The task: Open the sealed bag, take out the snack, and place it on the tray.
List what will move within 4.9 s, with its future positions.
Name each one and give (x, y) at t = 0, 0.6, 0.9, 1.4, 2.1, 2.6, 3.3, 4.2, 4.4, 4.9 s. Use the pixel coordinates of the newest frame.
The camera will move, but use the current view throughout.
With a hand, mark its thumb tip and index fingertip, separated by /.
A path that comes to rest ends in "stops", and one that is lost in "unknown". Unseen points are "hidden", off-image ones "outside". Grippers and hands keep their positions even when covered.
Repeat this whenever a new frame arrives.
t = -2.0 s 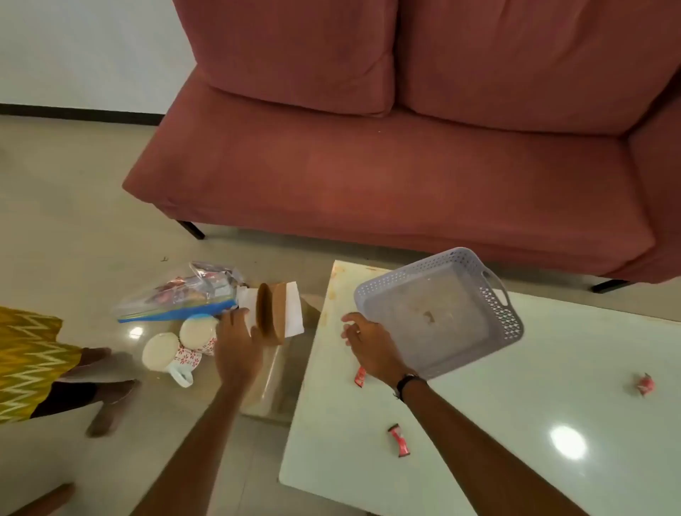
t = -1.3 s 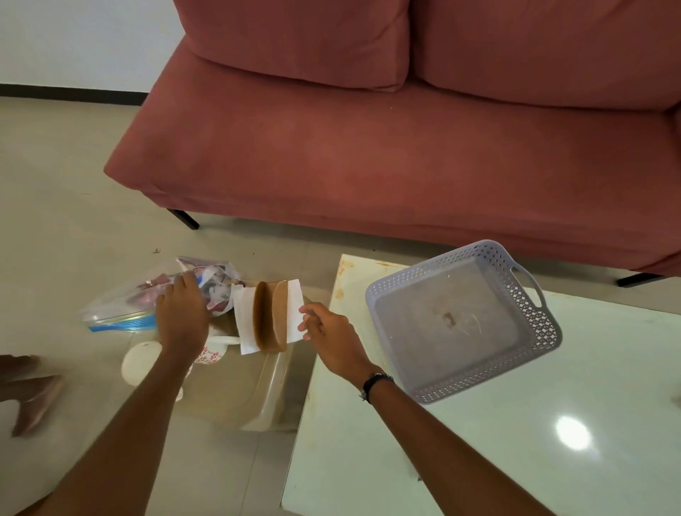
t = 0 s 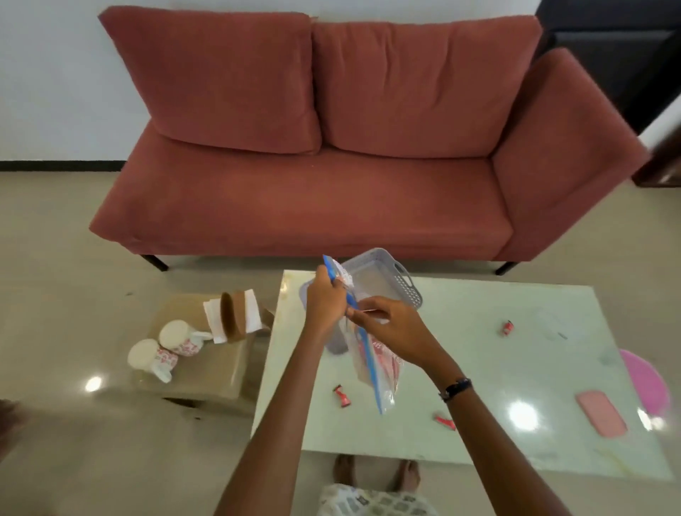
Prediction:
clear zip bag with blue seal: (367, 343) (448, 396) (454, 415) (448, 417) (437, 403) (445, 389) (423, 399) (428, 407) (430, 392) (430, 398)
left hand: (335, 279)/(336, 279) (436, 325)/(433, 350) (430, 357)/(439, 373) (418, 366)/(424, 370) (434, 395)/(418, 366) (415, 394)/(408, 410) (408, 399)/(404, 416) (414, 400)/(417, 423) (407, 394)/(411, 412) (414, 380)/(413, 399)
right hand: (349, 314)/(352, 308) (425, 347)/(423, 345) (423, 373)/(429, 378) (428, 375)/(435, 384) (424, 369)/(428, 368) (432, 355)/(436, 355) (417, 437)/(417, 457) (423, 404)/(425, 425) (427, 395)/(438, 416) (416, 402)/(435, 432)

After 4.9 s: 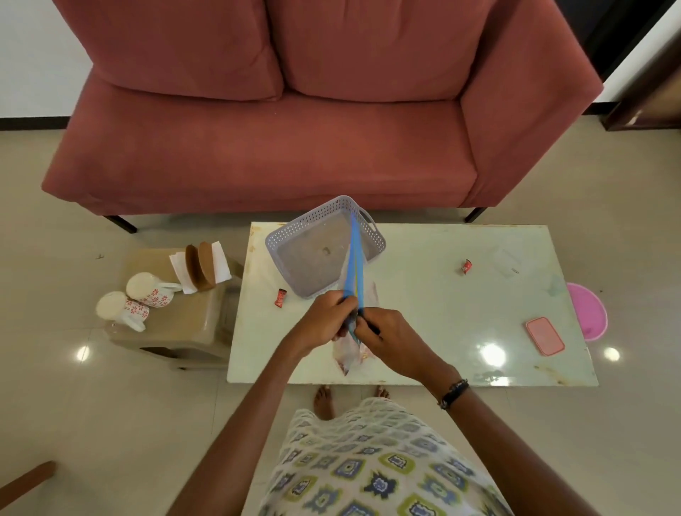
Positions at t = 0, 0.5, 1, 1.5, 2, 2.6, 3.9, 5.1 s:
clear zip bag with blue seal: (354, 303) (352, 318) (360, 327) (359, 339) (360, 346) (374, 338) (352, 313) (316, 231)
red and yellow Aloo Bhujia packet: hidden hidden hidden hidden hidden hidden (357, 293) (347, 195)
left hand: (354, 300)/(351, 315) (354, 325)/(343, 340) (356, 312)/(342, 314) (351, 323)/(343, 329) (339, 325)/(329, 331) (343, 293)/(331, 317) (315, 281)/(318, 302) (283, 225)/(289, 234)
right hand: (353, 316)/(365, 337) (365, 324)/(386, 336) (368, 332)/(392, 347) (388, 315)/(394, 328) (380, 292)/(386, 308) (410, 283)/(409, 296) (374, 287)/(378, 289) (356, 191)/(357, 193)

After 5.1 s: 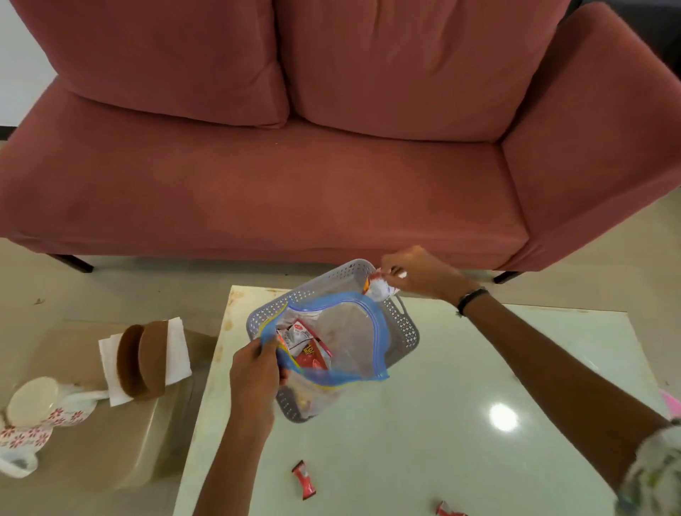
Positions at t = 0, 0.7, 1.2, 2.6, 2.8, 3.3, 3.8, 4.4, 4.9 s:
clear zip bag with blue seal: (328, 349) (326, 355) (326, 357) (321, 381) (323, 379) (335, 364) (341, 359) (343, 355) (334, 362)
red and yellow Aloo Bhujia packet: (380, 285) (341, 291) (360, 289) (365, 285) stops
red and yellow Aloo Bhujia packet: (310, 356) (314, 363) (313, 364) (312, 374) (318, 375) (394, 307) (389, 315) (392, 318) (391, 312)
left hand: (272, 334)/(280, 358) (278, 344)/(284, 367) (279, 345)/(288, 366) (285, 365)/(286, 388) (285, 361)/(288, 383) (308, 350)/(305, 369) (310, 350)/(306, 363) (313, 347)/(309, 363) (303, 357)/(300, 371)
right hand: (389, 274)/(391, 277) (349, 297)/(335, 274) (368, 290)/(363, 286) (323, 362)/(327, 361) (330, 366)/(329, 372) (414, 295)/(416, 303) (399, 302)/(404, 306) (405, 307)/(410, 313) (359, 329)/(355, 333)

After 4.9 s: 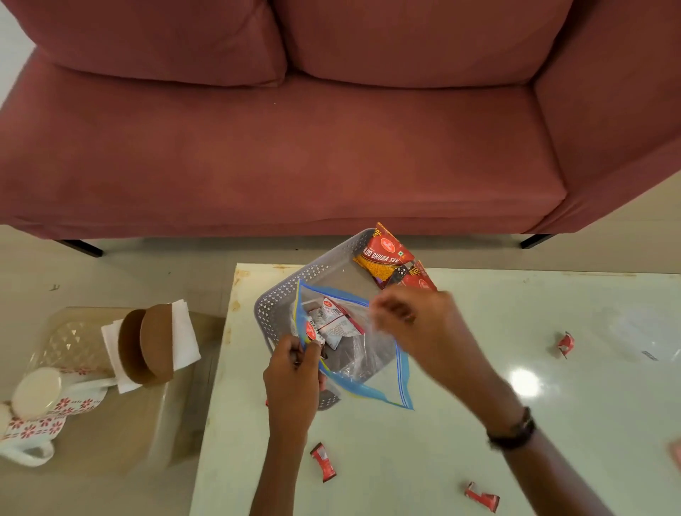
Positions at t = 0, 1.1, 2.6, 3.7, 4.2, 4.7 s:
clear zip bag with blue seal: (349, 346) (332, 351) (322, 363) (330, 367) (319, 360) (322, 366)
maroon Tasty Nuts packet: (338, 322) (405, 336) (373, 336) stops
black Salted Peanuts packet: (313, 330) (304, 342) (299, 347) (319, 330) (331, 348) (401, 321)
left hand: (313, 341)/(310, 357) (293, 351)/(291, 365) (285, 359)/(284, 376) (292, 359)/(290, 370) (291, 350)/(288, 367) (291, 354)/(290, 366)
right hand: (376, 308)/(371, 314) (447, 315)/(428, 323) (363, 317)/(353, 314) (334, 326)/(329, 327) (349, 356)/(346, 354) (459, 327)/(433, 305)

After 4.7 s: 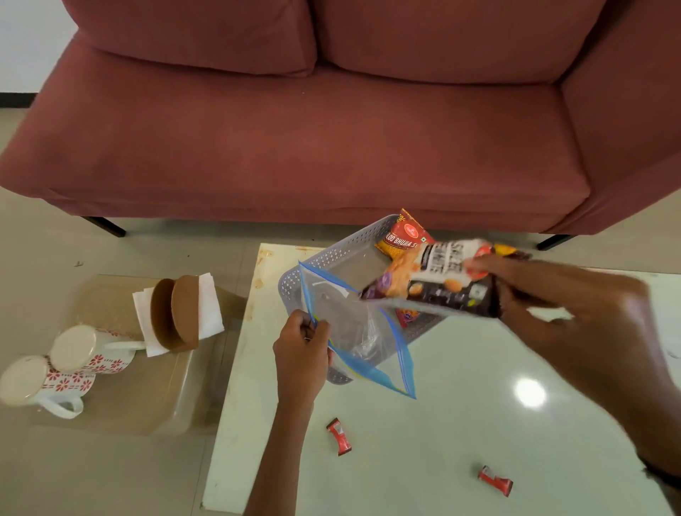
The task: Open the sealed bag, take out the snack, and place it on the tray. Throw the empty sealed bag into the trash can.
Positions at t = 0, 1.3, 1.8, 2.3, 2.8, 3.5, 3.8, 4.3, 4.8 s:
clear zip bag with blue seal: (351, 332) (355, 331) (356, 328) (362, 323) (423, 312) outside outside outside outside
maroon Tasty Nuts packet: (410, 316) (410, 316) (413, 287) stops
black Salted Peanuts packet: (442, 277) (385, 253) stops
left hand: (322, 318)/(320, 330) (339, 309)/(338, 324) (337, 308)/(335, 321) (338, 309)/(335, 324) (414, 300)/(371, 287) outside outside outside outside
right hand: (506, 273)/(480, 254) (406, 235)/(387, 231) (424, 283)/(432, 270) (420, 274)/(424, 268) (539, 350)/(529, 330) unknown

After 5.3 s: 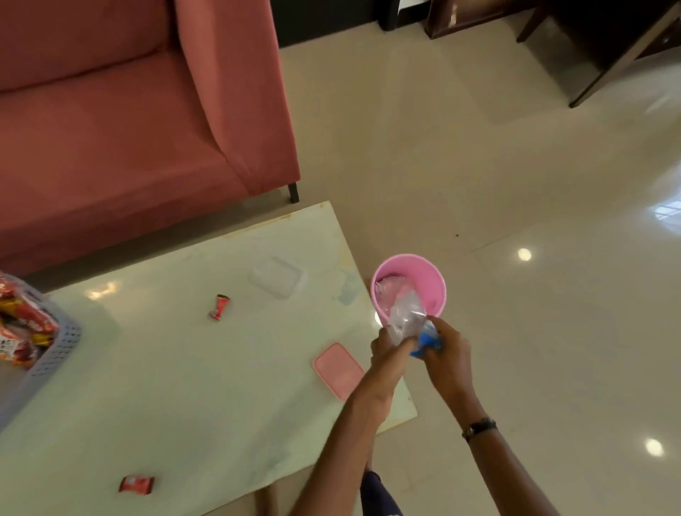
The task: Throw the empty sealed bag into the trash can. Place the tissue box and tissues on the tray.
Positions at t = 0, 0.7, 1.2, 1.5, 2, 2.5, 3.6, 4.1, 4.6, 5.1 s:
clear zip bag with blue seal: (411, 323) (418, 274) (404, 283) (404, 283) (404, 283) (404, 283) hidden hidden hidden hidden
left hand: (425, 336)/(409, 322) (405, 308)/(410, 304) (385, 320)/(387, 317) (328, 332)/(341, 324) (63, 422)/(88, 408) outside outside outside outside outside
right hand: (419, 347)/(415, 319) (418, 290)/(436, 272) (414, 307)/(420, 291) (367, 299)/(370, 285) (128, 375)/(122, 362) outside outside outside outside outside

